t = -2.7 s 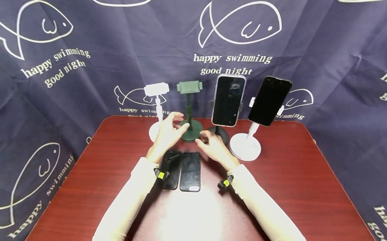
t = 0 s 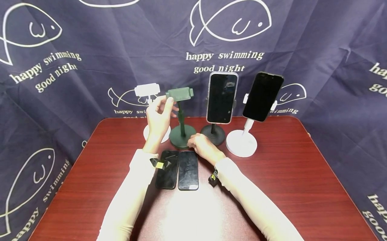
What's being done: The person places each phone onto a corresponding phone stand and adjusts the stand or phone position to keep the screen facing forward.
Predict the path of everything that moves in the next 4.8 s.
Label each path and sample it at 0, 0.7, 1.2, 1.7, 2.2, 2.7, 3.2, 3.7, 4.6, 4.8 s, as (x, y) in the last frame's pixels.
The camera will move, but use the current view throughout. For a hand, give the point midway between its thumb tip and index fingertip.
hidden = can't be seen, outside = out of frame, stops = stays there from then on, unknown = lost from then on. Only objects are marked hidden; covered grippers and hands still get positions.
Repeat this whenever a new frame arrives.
left hand: (176, 99) (176, 108) (186, 129) (187, 137) (190, 148) (188, 153) (190, 160) (191, 161) (192, 156) (192, 153)
right hand: (197, 147) (192, 150) (194, 159) (197, 161) (198, 169) (201, 181) (202, 186) (203, 190) (199, 184) (198, 179)

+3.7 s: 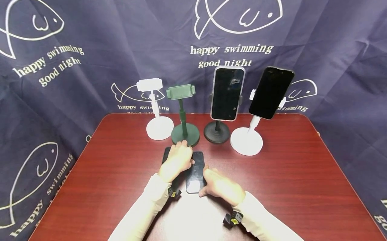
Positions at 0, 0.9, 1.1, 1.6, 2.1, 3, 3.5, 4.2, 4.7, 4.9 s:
black smartphone: (195, 172) (195, 168) (195, 164) (190, 157) (192, 149) (202, 138) (206, 131) (201, 133) stops
left hand: (195, 159) (196, 153) (195, 150) (189, 140) (192, 130) (201, 140) (198, 138) (202, 136) (201, 139) (201, 139)
right hand: (206, 188) (202, 182) (201, 177) (196, 171) (200, 162) (207, 151) (212, 147) (209, 150) (208, 153) (208, 153)

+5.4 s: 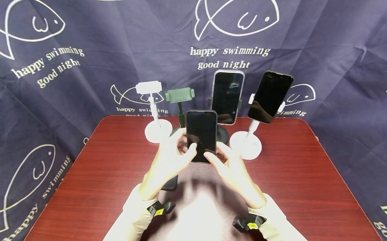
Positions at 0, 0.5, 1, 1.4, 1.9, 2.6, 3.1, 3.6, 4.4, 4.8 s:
green phone stand: (181, 118) (181, 118) (181, 118) (181, 118) (181, 118) (181, 118) (181, 118) (181, 118) (183, 127) (182, 126)
black smartphone: (201, 136) (197, 135) (193, 120) (187, 101) (183, 92) (180, 92) (178, 93) stops
left hand: (198, 141) (192, 139) (179, 125) (168, 107) (173, 94) stops
right hand: (208, 152) (208, 155) (202, 140) (198, 124) (193, 113) (188, 111) (189, 110) (196, 100) (197, 96) (198, 96)

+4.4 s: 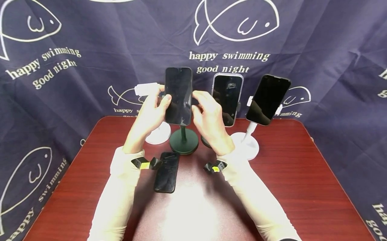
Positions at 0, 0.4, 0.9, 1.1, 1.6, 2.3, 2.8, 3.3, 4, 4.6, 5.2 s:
left hand: (174, 93) (173, 93) (172, 93) (173, 94) (173, 93) (175, 92) (174, 92) (176, 92) (177, 92) (180, 109) (182, 122)
right hand: (197, 98) (198, 98) (198, 98) (197, 98) (198, 93) (197, 91) (196, 92) (196, 93) (195, 98) (193, 117) (193, 134)

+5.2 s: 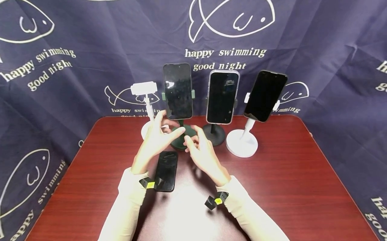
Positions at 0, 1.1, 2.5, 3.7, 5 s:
white phone stand: (150, 112) (150, 112) (149, 113) (139, 130) (140, 132)
left hand: (179, 121) (143, 103) (137, 87) (127, 105) (133, 154)
right hand: (190, 132) (164, 146) unknown

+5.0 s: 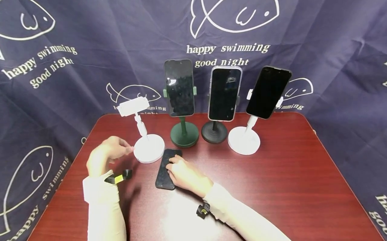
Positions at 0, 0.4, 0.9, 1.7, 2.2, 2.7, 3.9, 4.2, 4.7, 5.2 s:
black smartphone with cracked screen: (168, 169) (168, 169) (170, 168) (171, 171) (168, 172) (165, 168) (153, 137) (150, 127) (137, 104) (129, 100)
left hand: (135, 152) (146, 164) (172, 153) (175, 158) (169, 154) (166, 147) (135, 117) (125, 112) (117, 105) (127, 104)
right hand: (171, 170) (177, 170) (175, 178) (178, 180) (176, 184) (173, 176) (172, 159) (171, 149) (154, 127) (148, 124)

